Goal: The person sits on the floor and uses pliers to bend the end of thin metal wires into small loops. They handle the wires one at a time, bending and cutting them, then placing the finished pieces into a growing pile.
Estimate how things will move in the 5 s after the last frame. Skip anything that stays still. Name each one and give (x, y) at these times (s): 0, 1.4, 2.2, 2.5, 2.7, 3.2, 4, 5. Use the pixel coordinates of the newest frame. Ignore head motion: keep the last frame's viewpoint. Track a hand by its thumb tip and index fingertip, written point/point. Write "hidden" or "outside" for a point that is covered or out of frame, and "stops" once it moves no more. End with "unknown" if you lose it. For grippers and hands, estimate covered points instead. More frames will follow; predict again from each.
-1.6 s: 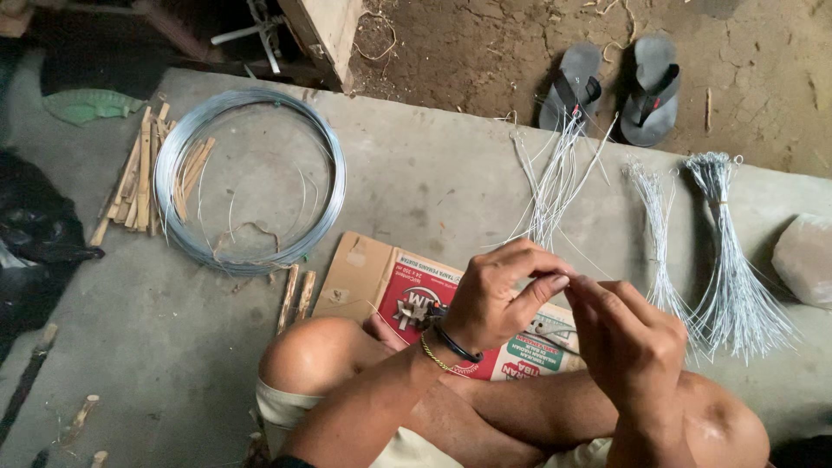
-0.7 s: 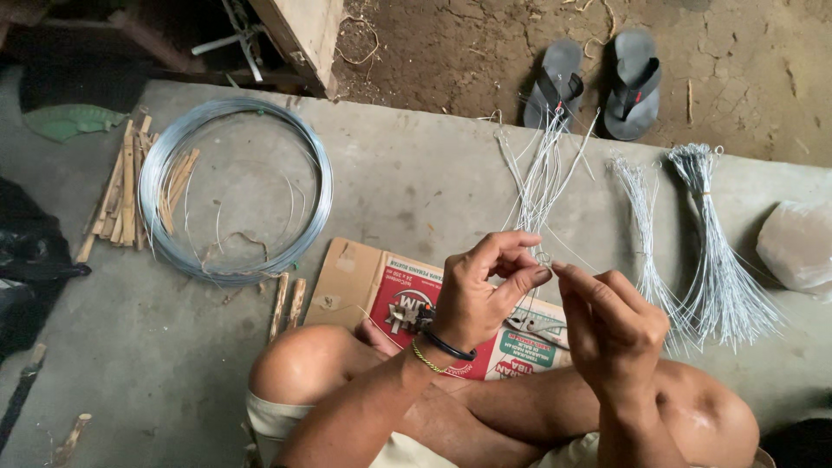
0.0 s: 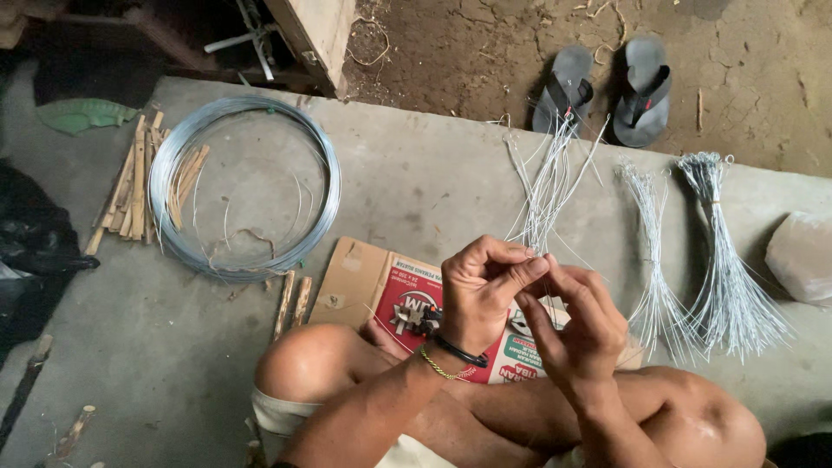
thin wire with a looped end: (546, 263) (547, 290) (532, 282) (526, 282) (531, 281) (533, 311) (541, 287) (527, 281)
left hand: (537, 263)/(524, 262) (549, 301)/(550, 280) (527, 282)/(514, 271) (517, 281)/(508, 277) (529, 275)/(514, 264) (537, 318)/(540, 309) (519, 297)/(527, 291) (537, 281)/(530, 280)
right hand: (525, 293)/(546, 263) (564, 297)/(559, 299) (539, 290)/(533, 291) (533, 289)/(527, 292) (536, 290)/(532, 292) (551, 312)/(545, 310) (552, 293)/(554, 294) (536, 296)/(537, 298)

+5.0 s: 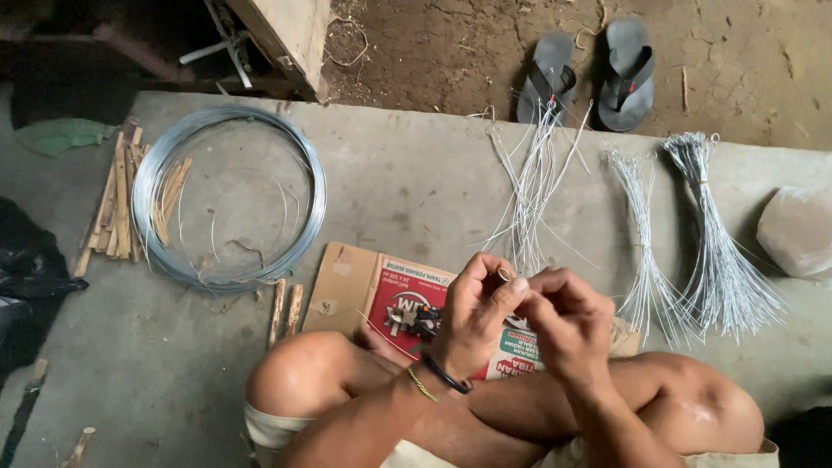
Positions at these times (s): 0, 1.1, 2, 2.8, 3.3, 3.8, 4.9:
thin wire with a looped end: (515, 278) (523, 274) (514, 279) (495, 243) (471, 225) (472, 226) (504, 256)
gray metal pliers: (525, 323) (525, 323) hidden (531, 328) (533, 321) (528, 297) (521, 283)
left hand: (524, 279)/(517, 278) (508, 288)/(510, 277) (515, 277)/(510, 274) (475, 253)/(478, 257) (453, 229)/(455, 238) (454, 230)/(458, 237) (485, 260)/(488, 266)
right hand: (525, 293)/(525, 295) (532, 281)/(534, 285) (525, 287)/(527, 288) (536, 331)/(551, 318) (549, 332)/(548, 307) (523, 319)/(533, 307) (507, 291)/(502, 288)

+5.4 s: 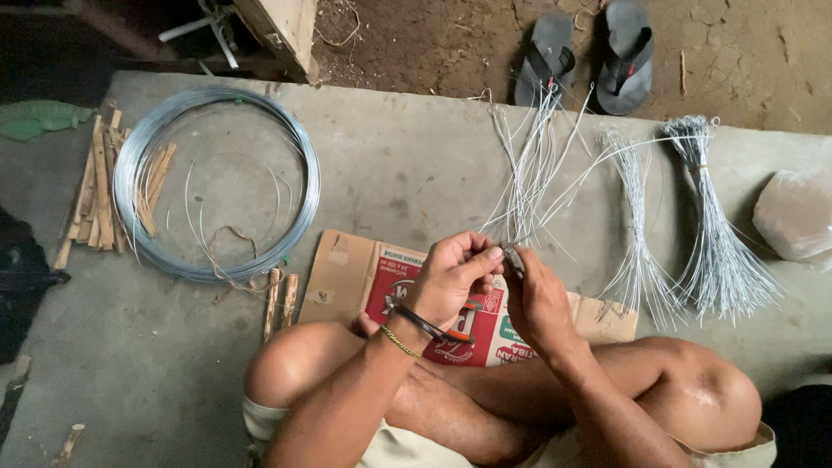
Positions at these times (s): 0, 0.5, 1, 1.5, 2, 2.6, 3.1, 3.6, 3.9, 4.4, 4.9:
thin wire with a looped end: (507, 244) (512, 241) (518, 237) (518, 242) (520, 244) (520, 242) (517, 236) (523, 229) (524, 226) (526, 225) (531, 235)
left hand: (496, 252)/(496, 255) (503, 247)/(497, 250) (512, 242)/(503, 237) (495, 242)/(506, 266) (497, 252)/(501, 268) (503, 252)/(509, 270) (508, 250)/(502, 255) (508, 250)/(504, 251) (509, 246)/(503, 250) (505, 249)/(502, 248) (503, 248)/(513, 266)
right hand: (510, 270)/(515, 246) (509, 276)/(514, 264) (515, 277)/(520, 270) (525, 278)/(526, 256) (513, 281)/(517, 267) (518, 283)/(522, 266) (515, 281)/(522, 267) (518, 280)/(522, 268) (523, 277)/(530, 243) (518, 283)/(524, 260) (522, 277)/(519, 236)

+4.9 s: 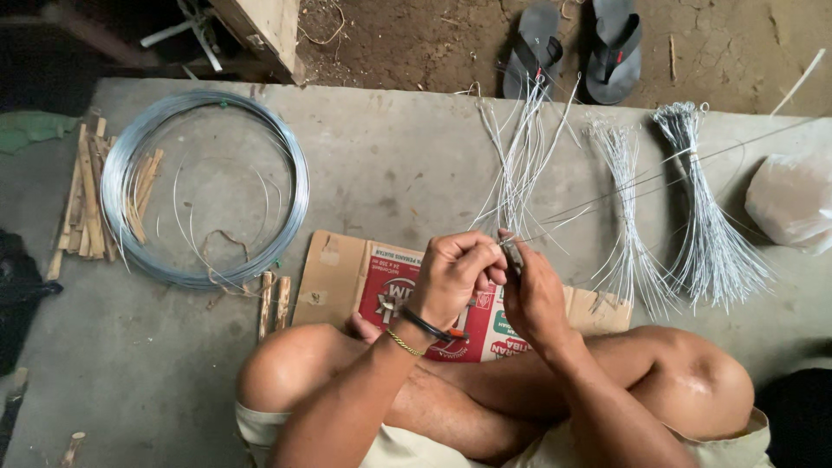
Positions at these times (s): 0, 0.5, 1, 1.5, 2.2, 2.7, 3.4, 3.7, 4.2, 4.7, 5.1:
thin wire with a looped end: (520, 231) (519, 236) (514, 232) (512, 229) (509, 233) (514, 221) (515, 229) (500, 232) (509, 227) (491, 211) (497, 214)
gray metal pliers: (514, 257) (511, 259) (509, 259) (512, 258) (509, 259) (510, 258) (507, 259) (502, 259) (508, 257) (482, 282) (484, 316)
left hand: (492, 246)/(503, 263) (493, 251)/(502, 268) (493, 246)/(500, 261) (497, 246)/(488, 253) (494, 251)/(480, 260) (496, 247)/(491, 237) (486, 242)/(492, 257) (486, 242)/(485, 251) (489, 242)/(486, 243) (469, 221)/(470, 226) (456, 218)/(467, 235)
right hand: (513, 273)/(508, 233) (514, 270)/(510, 237) (509, 267)/(509, 248) (514, 271)/(512, 245) (510, 270)/(509, 249) (503, 274)/(506, 269) (505, 267)/(507, 253) (498, 269)/(504, 265) (503, 271)/(508, 258) (478, 298)/(485, 290) (492, 330)/(479, 304)

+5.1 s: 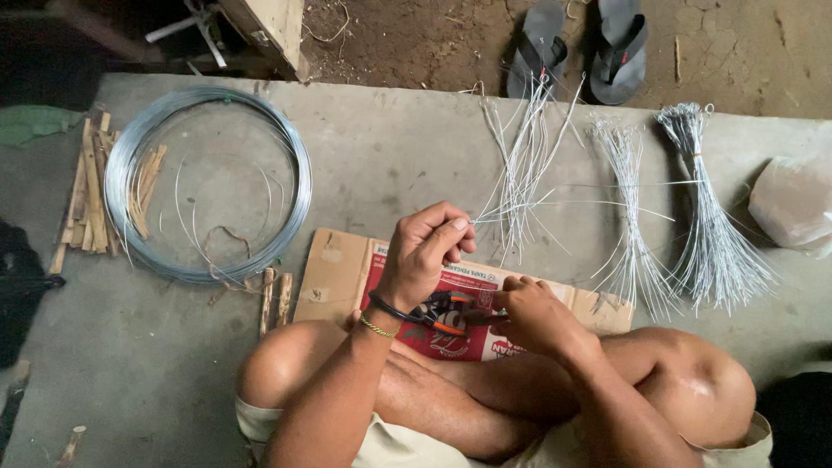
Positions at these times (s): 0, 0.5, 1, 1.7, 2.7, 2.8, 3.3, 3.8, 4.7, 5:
thin wire with a looped end: (501, 213) (510, 261) (487, 244) (499, 259) (375, 251) (373, 237) (398, 282) (361, 276) stops
orange and black wire cutters: (442, 313) (442, 313) (442, 313) (442, 313) (442, 313) (442, 313) (442, 313) (429, 320) (479, 268) (481, 263)
left hand: (460, 218)/(470, 234) (497, 255)/(494, 257) (469, 230)/(475, 240) (468, 239)/(478, 250) (189, 189)/(208, 192) (227, 180)/(230, 171) (483, 271)/(490, 259) (459, 223)/(462, 217) (450, 214)/(454, 210) (453, 220)/(460, 215)
right hand: (495, 330)/(482, 304) (518, 263)/(531, 241) (515, 266)/(495, 224) (507, 288)/(501, 265) (504, 296)/(487, 282) (511, 290)/(493, 276) (513, 287)/(501, 277) (439, 335)/(432, 294) (464, 286)/(467, 271) (469, 281)/(475, 252)

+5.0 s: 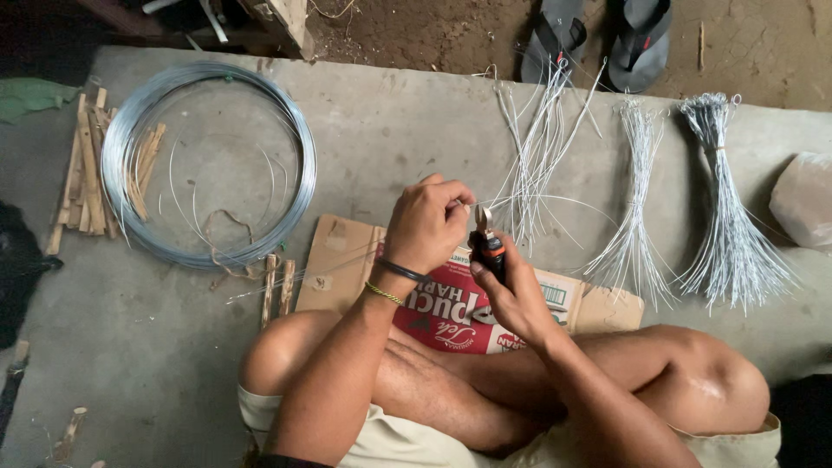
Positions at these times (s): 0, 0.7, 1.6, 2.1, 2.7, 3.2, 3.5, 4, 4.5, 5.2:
thin wire with a looped end: (364, 254) (365, 257) (359, 270) (323, 302) (324, 299) (350, 281) (414, 224) (499, 149) (506, 131) (506, 131)
orange and black wire cutters: (487, 248) (493, 245) (492, 256) (480, 273) (451, 282) stops
smaller bundle of wires: (637, 205) (637, 205) (637, 205) (637, 205) (637, 205) (637, 205) (637, 205) (637, 205) (626, 201) (623, 156)
short wire offcut: hidden hidden hidden hidden hidden (558, 232) (596, 213) (690, 208) (607, 205) (579, 211)
left hand: (460, 204)/(467, 199) (464, 211)/(475, 206) (464, 230)/(469, 209) (446, 266)/(485, 248) (442, 248)/(476, 235) (445, 230)/(476, 171) (458, 201)/(469, 198) (492, 236)/(499, 238) (511, 236)/(529, 230) (519, 204)/(521, 171)
right hand: (473, 266)/(480, 238) (478, 261)/(482, 239) (468, 278)/(481, 272) (467, 298)/(469, 289) (449, 289)/(451, 262) (543, 238)/(539, 224) (602, 221)/(601, 204) (698, 222)/(691, 217) (611, 209)/(613, 207) (584, 217)/(588, 214)

